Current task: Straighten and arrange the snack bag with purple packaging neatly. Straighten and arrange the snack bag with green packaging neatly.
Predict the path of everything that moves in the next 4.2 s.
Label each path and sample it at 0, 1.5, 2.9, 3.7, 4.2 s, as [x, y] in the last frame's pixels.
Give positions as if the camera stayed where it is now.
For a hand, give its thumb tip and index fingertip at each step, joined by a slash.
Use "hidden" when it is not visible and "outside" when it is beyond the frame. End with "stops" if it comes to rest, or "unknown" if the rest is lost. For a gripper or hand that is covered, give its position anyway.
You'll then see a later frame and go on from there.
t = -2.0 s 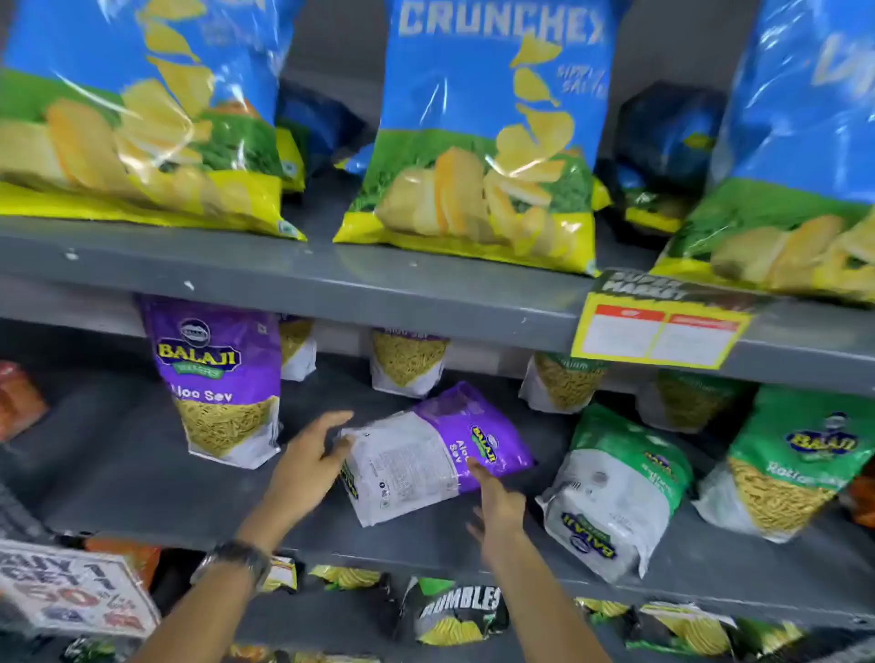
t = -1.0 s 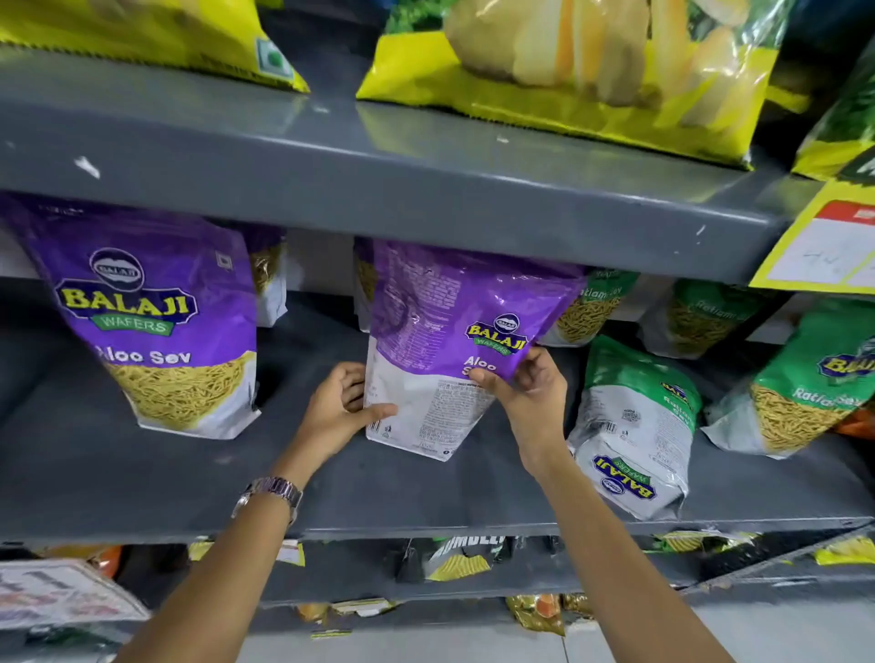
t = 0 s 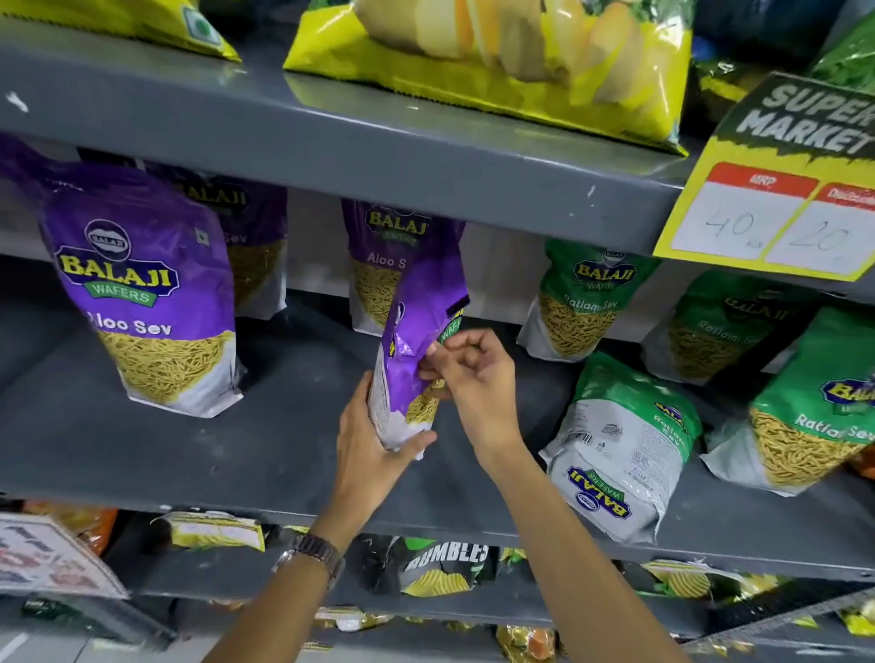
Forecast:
purple Aloo Sev snack bag: [417, 342] [403, 326] [377, 337] stops
green Ratlami Sev snack bag: [622, 448] [622, 448] [623, 445] [659, 368] [671, 367]
left hand: [439, 437]/[372, 373] [352, 403]/[345, 349] [595, 415]/[580, 434] [589, 416]/[585, 375] [595, 421]/[590, 408]
right hand: [423, 342]/[446, 345] [421, 372]/[451, 330] [665, 445]/[679, 456] [678, 397]/[725, 377] [675, 400]/[725, 377]

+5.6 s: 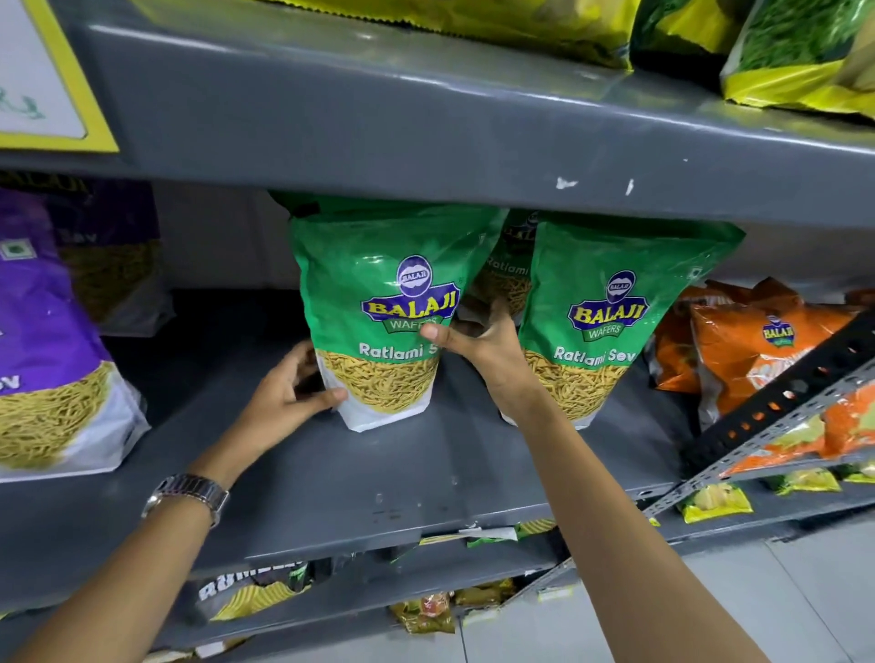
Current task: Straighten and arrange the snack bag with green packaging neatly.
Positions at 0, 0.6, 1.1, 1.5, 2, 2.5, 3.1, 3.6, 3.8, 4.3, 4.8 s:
green Ratlami Sev snack bag: [390, 308] [392, 322] [394, 325] [391, 316] [391, 316] [391, 316] [391, 316] [391, 316] [392, 320] [410, 374] [414, 384]
green Ratlami Sev snack bag: [602, 317] [602, 317] [602, 317] [602, 317] [592, 316] [615, 344] [616, 353] [635, 365] stops
left hand: [345, 396]/[340, 346] [360, 409]/[342, 339] [361, 412]/[344, 356] [458, 484]/[443, 431] [553, 419]/[526, 373] [586, 461]/[548, 408] [594, 475]/[551, 409] [387, 425]/[284, 367] [384, 424]/[339, 364] [388, 490]/[345, 427] [390, 504]/[351, 436]
right hand: [422, 340]/[455, 293] [405, 357]/[444, 310] [431, 394]/[441, 351] [578, 416]/[613, 395] [591, 416]/[604, 372] [618, 446]/[629, 399] [625, 461]/[641, 404] [415, 462]/[474, 399] [415, 417]/[438, 364] [429, 467]/[448, 416] [433, 482]/[457, 426]

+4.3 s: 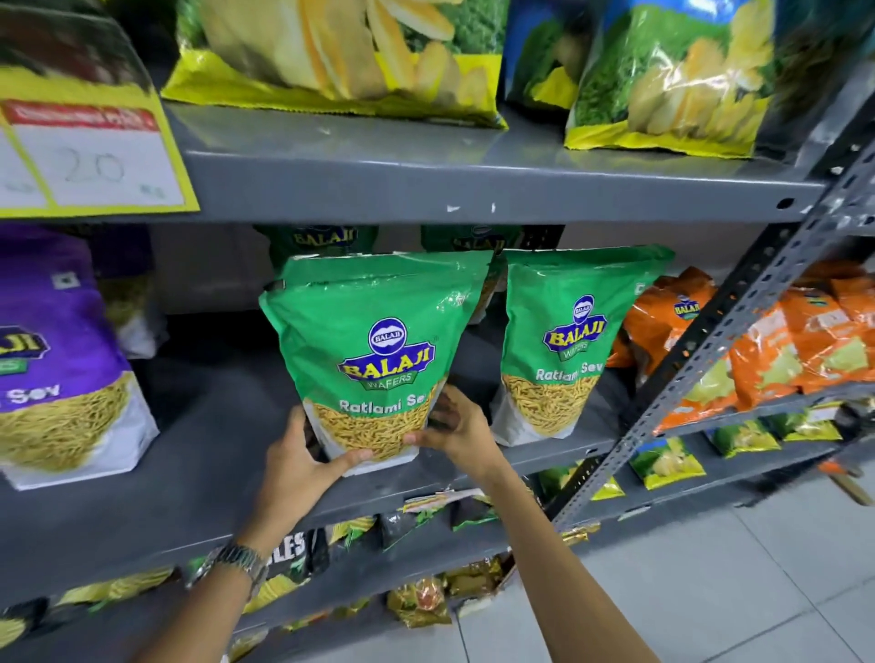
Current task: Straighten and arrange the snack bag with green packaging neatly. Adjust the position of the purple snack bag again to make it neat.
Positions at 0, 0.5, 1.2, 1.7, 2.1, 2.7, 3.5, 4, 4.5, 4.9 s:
purple Aloo Sev snack bag: [57, 358] [57, 358] [57, 358] [57, 358] [69, 348] [8, 411] outside outside outside outside
left hand: [370, 457]/[331, 412] [373, 467]/[336, 417] [363, 467]/[277, 400] outside [2, 477]/outside outside outside outside outside outside
right hand: [404, 439]/[416, 396] [408, 450]/[426, 405] [418, 445]/[457, 394] [102, 458]/[163, 386] [95, 459]/[117, 404] [55, 524]/[101, 458] [68, 511]/[113, 450] [26, 534]/[164, 441] outside outside

